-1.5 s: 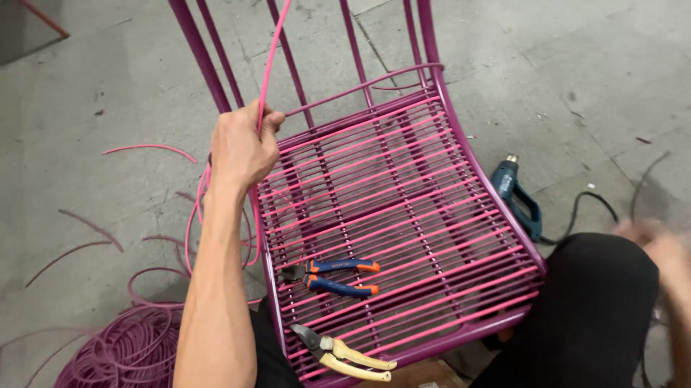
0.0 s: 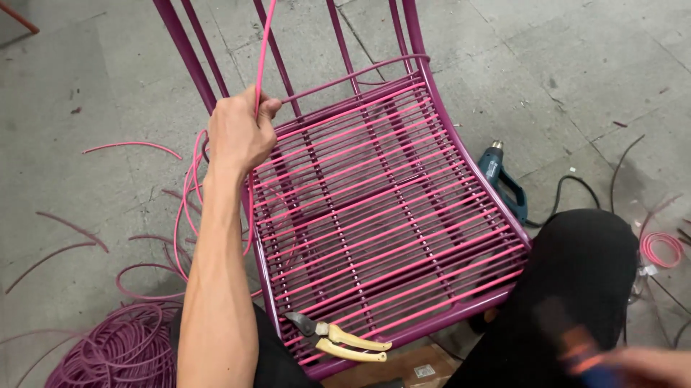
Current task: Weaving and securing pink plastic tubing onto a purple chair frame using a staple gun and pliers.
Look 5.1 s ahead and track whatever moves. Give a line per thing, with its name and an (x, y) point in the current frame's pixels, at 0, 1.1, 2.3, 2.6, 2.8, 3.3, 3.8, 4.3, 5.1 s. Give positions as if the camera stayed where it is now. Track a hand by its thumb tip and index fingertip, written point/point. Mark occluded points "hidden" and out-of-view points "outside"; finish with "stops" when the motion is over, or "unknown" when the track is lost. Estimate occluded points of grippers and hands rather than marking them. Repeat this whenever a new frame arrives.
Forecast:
pink and purple plastic tubing strands: (258, 102) (285, 97) (341, 105) (348, 86) (358, 104) (359, 95) (342, 98) (351, 111) (388, 170)
left hand: (269, 101)/(267, 104) (292, 102)/(287, 106) (305, 124)/(313, 109) (314, 96)/(321, 91) (341, 104)/(341, 104) (348, 96)/(343, 102) (328, 109)/(324, 112) (344, 120)/(338, 119) (365, 177)/(366, 176)

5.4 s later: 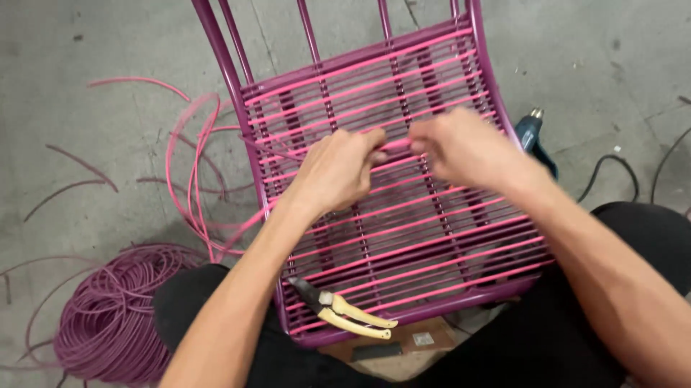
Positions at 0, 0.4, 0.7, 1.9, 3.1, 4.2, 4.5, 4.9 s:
pink and purple plastic tubing strands: (395, 145) (398, 150) (397, 154) (407, 154) (401, 163) stops
left hand: (369, 157)/(376, 152) (373, 158)/(376, 156) (382, 161)/(377, 163) (377, 162)/(373, 168) (385, 170)/(376, 173) (381, 162)/(370, 164) stops
right hand: (426, 150)/(420, 150) (445, 150)/(409, 137) (454, 164)/(430, 147) (434, 151)/(444, 147) (422, 167)/(441, 162) (424, 163)/(437, 154) (419, 177)/(429, 149) (420, 185)/(431, 153)

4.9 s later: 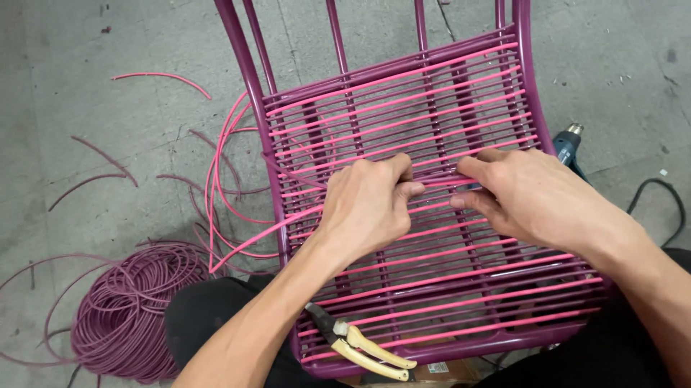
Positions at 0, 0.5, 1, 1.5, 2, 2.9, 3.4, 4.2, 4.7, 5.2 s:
pink and purple plastic tubing strands: (434, 182) (436, 187) (437, 187) (435, 185) (436, 187) (434, 187) (438, 194) (447, 200) (446, 198) (437, 198)
left hand: (417, 184)/(404, 186) (418, 189)/(405, 190) (416, 189)/(406, 192) (418, 190)/(406, 192) (419, 191)/(405, 190) (419, 191)/(403, 191) (419, 199)/(408, 196) (436, 204)/(427, 223) (434, 206)/(425, 219) (425, 207)/(419, 204)
right hand: (454, 206)/(467, 172) (460, 204)/(468, 180) (458, 213)/(466, 182) (457, 213)/(465, 182) (452, 216)/(464, 183) (458, 202)/(469, 187) (465, 204)/(470, 194) (461, 211)/(468, 196) (466, 197)/(474, 190) (465, 216)/(458, 193)

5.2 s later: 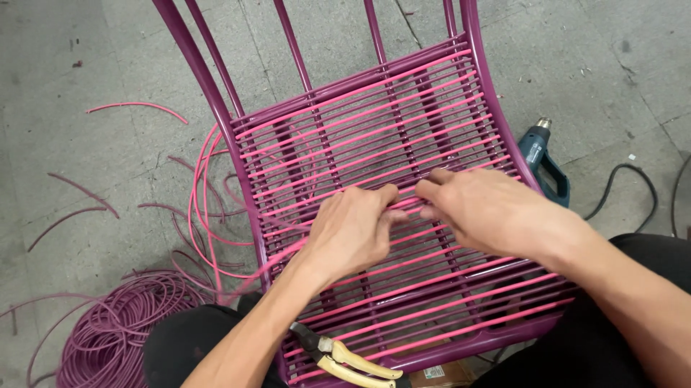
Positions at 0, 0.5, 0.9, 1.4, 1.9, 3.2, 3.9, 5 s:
pink and purple plastic tubing strands: (405, 203) (409, 190) (402, 184) (397, 173) (401, 170) (394, 171) (380, 159) (373, 158)
left hand: (394, 212)/(388, 210) (388, 199)/(395, 192) (369, 190)/(381, 188) (376, 181)/(375, 188) (378, 187)/(362, 198) (357, 192)/(358, 193) (361, 180)/(359, 191) (340, 178)/(340, 188)
right hand: (433, 218)/(425, 196) (430, 197)/(430, 194) (433, 181)/(427, 174) (438, 170)/(427, 162) (443, 159)/(439, 143) (458, 156)/(457, 147) (431, 154)/(414, 150) (414, 154)/(409, 147)

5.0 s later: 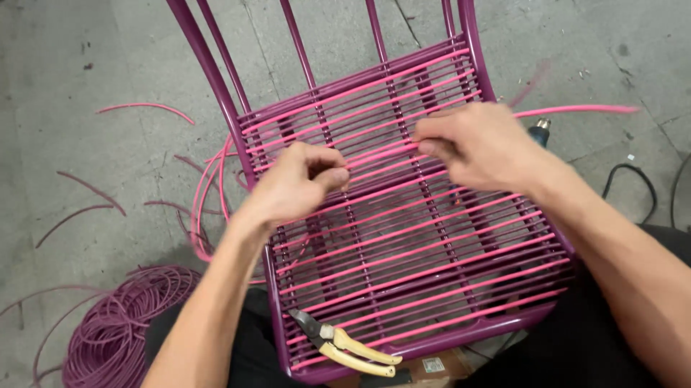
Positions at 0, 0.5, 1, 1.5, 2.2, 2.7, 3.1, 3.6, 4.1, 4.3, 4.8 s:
pink and purple plastic tubing strands: (378, 155) (370, 180) (361, 188) (356, 165) (308, 110) (334, 126) (382, 155) (383, 152) (393, 144) (392, 148) (380, 159)
left hand: (346, 175)/(346, 185) (355, 188)/(359, 190) (348, 205)/(358, 200) (336, 174)/(341, 173) (211, 132)/(218, 133) (265, 160)/(280, 158) (362, 160)/(375, 159) (355, 164)/(366, 168) (387, 154)/(385, 170) (388, 156)/(386, 178) (377, 164)/(387, 174)
right hand: (417, 151)/(412, 145) (408, 190)/(383, 178) (394, 201)/(375, 185) (390, 177)/(378, 166) (410, 121)/(404, 118) (415, 131)/(411, 138) (410, 163)/(398, 152) (406, 158)/(402, 156) (412, 128)/(405, 143) (401, 133)/(401, 149) (390, 152)/(390, 153)

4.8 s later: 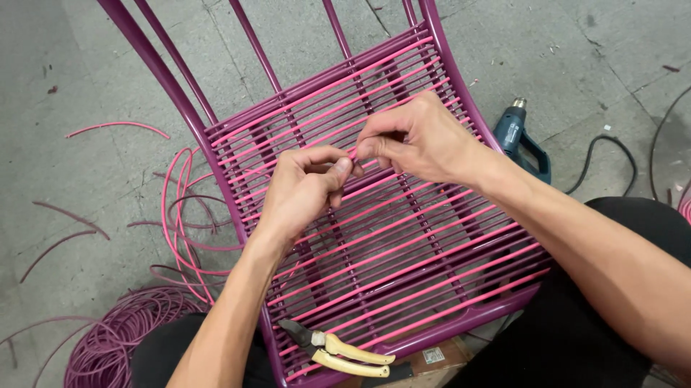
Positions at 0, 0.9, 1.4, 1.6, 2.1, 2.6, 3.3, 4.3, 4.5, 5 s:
pink and purple plastic tubing strands: (352, 154) (370, 113) (392, 113) (409, 99) (385, 69) (389, 50) (386, 50) stops
teal heat gun: (518, 140) (518, 140) (518, 140) (518, 140) (508, 158) (560, 86) outside outside (514, 1) (534, 12)
left hand: (350, 160)/(361, 169) (348, 124)/(358, 115) (375, 124)/(381, 113) (389, 108)/(398, 99) (376, 80)/(381, 75) (379, 60)/(382, 54) (366, 60)/(377, 46) (367, 50)/(367, 46) (370, 48)/(366, 45) (364, 54)/(371, 48)
right hand: (360, 147)/(361, 148) (393, 93)/(406, 95) (417, 96)/(431, 92) (440, 89)/(446, 93) (514, 202)/(529, 176) (563, 102)/(551, 113) outside/(518, 53) (530, 6)/(490, 45) (526, 10)/(488, 54) (532, 10)/(489, 65)

